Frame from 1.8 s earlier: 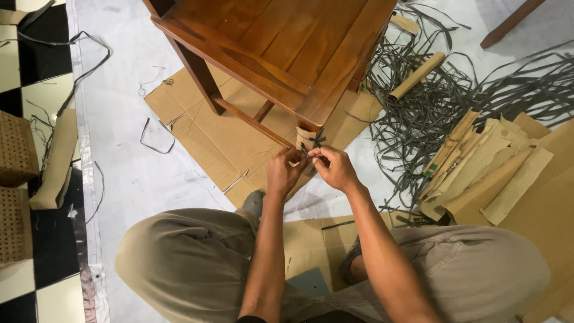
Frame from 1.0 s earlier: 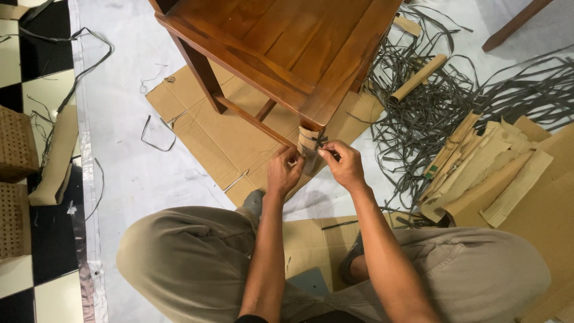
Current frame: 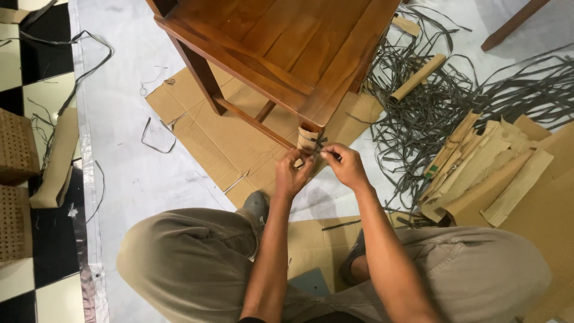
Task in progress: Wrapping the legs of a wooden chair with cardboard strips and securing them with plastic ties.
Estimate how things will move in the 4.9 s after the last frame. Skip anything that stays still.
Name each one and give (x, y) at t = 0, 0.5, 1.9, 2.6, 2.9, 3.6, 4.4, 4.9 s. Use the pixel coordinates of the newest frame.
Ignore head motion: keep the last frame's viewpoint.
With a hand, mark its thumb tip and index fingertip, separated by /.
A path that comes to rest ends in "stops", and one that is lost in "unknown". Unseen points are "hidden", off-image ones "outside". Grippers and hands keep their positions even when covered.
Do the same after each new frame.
right hand: (323, 154)/(324, 150) (317, 159)/(312, 152) (312, 160)/(312, 156) (313, 159)/(311, 154) (312, 162)/(312, 157) (312, 161)/(311, 162) (312, 156)/(312, 153) (310, 159)/(307, 154)

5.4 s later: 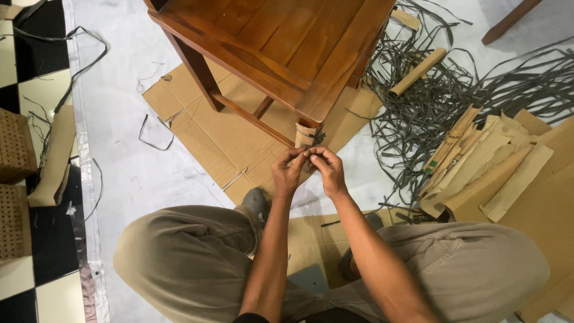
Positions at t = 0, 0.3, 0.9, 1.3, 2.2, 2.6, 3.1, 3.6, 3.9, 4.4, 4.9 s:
black plastic tie: (307, 153) (309, 149) (315, 146) (317, 146) (324, 148) stops
long black plastic tie: hidden hidden hidden hidden (387, 175) (370, 163) (355, 176) (374, 176) (374, 207) (353, 207) (353, 207)
left hand: (307, 154)/(305, 150) (307, 150)/(304, 148) (299, 145)/(299, 144) (304, 150)/(305, 151) (343, 201)/(341, 200) (341, 195)/(340, 194) (333, 191)/(333, 188) (347, 207)/(348, 205) (354, 217)/(361, 212) (362, 215)/(359, 201) (359, 216)/(354, 198)
right hand: (311, 156)/(308, 151) (315, 154)/(316, 149) (329, 148)/(331, 144) (333, 148)/(335, 146) (381, 178)/(384, 177) (364, 180)/(365, 174) (330, 213)/(329, 212) (372, 176)/(368, 174) (407, 196)/(408, 200) (430, 186)/(435, 182) (418, 136)/(430, 136)

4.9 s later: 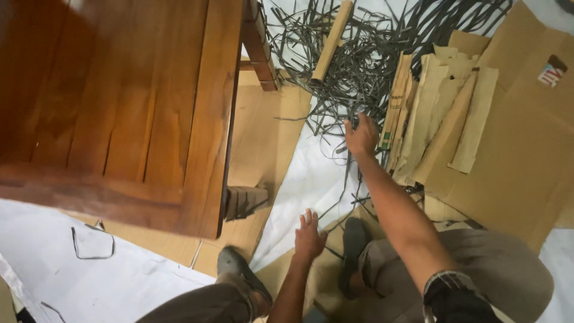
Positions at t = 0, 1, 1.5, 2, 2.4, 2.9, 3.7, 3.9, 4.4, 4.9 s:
black plastic tie: (353, 121) (309, 144) (301, 187) (299, 207) (300, 207) (293, 209) (251, 186) (251, 189) (251, 216) (257, 217)
left hand: (326, 233)/(314, 213) (327, 229)/(311, 208) (295, 214)/(294, 208) (289, 222)/(290, 215) (299, 211)/(296, 201) (291, 211)/(290, 207) (221, 202)/(222, 190) (221, 204)/(223, 199) (231, 222)/(234, 223) (249, 217)/(247, 216)
right hand: (347, 121)/(359, 114) (316, 148)/(318, 149) (316, 183)/(315, 181) (318, 180)/(317, 175) (312, 194)/(310, 187) (295, 209)/(298, 208) (255, 178)/(249, 175) (256, 182)/(252, 177) (263, 207)/(265, 204) (259, 216)/(262, 210)

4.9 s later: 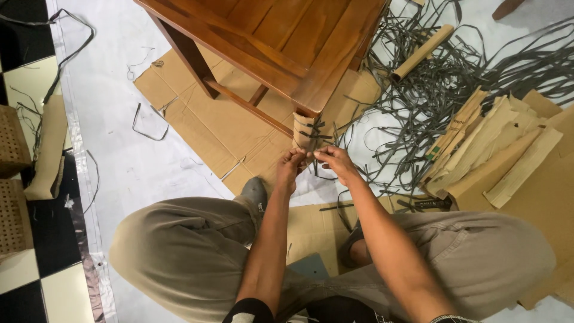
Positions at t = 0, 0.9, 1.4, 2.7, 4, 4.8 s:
left hand: (305, 151)/(303, 150) (308, 152)/(303, 152) (312, 162)/(307, 155) (306, 160)/(302, 162) (305, 153)/(301, 149) (299, 152)/(296, 151)

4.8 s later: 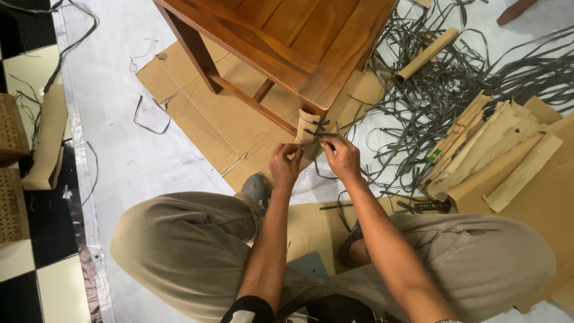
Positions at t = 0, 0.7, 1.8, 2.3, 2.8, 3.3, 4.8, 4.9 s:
left hand: (303, 149)/(300, 148) (308, 158)/(309, 151) (314, 154)/(313, 150) (315, 156)/(314, 152) (310, 160)/(311, 153) (310, 155)/(308, 154) (309, 149)/(306, 147) (309, 150)/(306, 149)
right hand: (323, 144)/(323, 140) (323, 145)/(325, 143) (313, 159)/(313, 157) (311, 149)/(317, 148) (312, 152)/(315, 147) stops

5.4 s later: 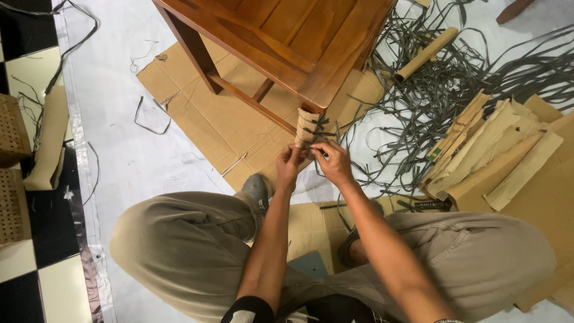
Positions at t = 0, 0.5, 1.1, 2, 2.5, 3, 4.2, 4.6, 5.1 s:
long black plastic tie: (338, 197) (338, 197) (338, 197) (338, 197) (338, 197) (338, 197) (329, 175) (312, 183) (310, 181)
left hand: (300, 144)/(302, 147) (308, 146)/(309, 148) (308, 147)/(310, 148) (309, 153)/(308, 148) (305, 150)/(304, 148) (305, 148)/(304, 149) (308, 184)/(306, 183) (311, 181)/(306, 180) (308, 177)/(306, 178)
right hand: (314, 150)/(312, 146) (313, 148)/(314, 145) (314, 149)/(309, 147) (314, 151)/(310, 147) (313, 149)/(312, 143) (319, 142)/(326, 141) (332, 185)/(325, 178) (316, 189)/(312, 188) (316, 184)/(313, 180)

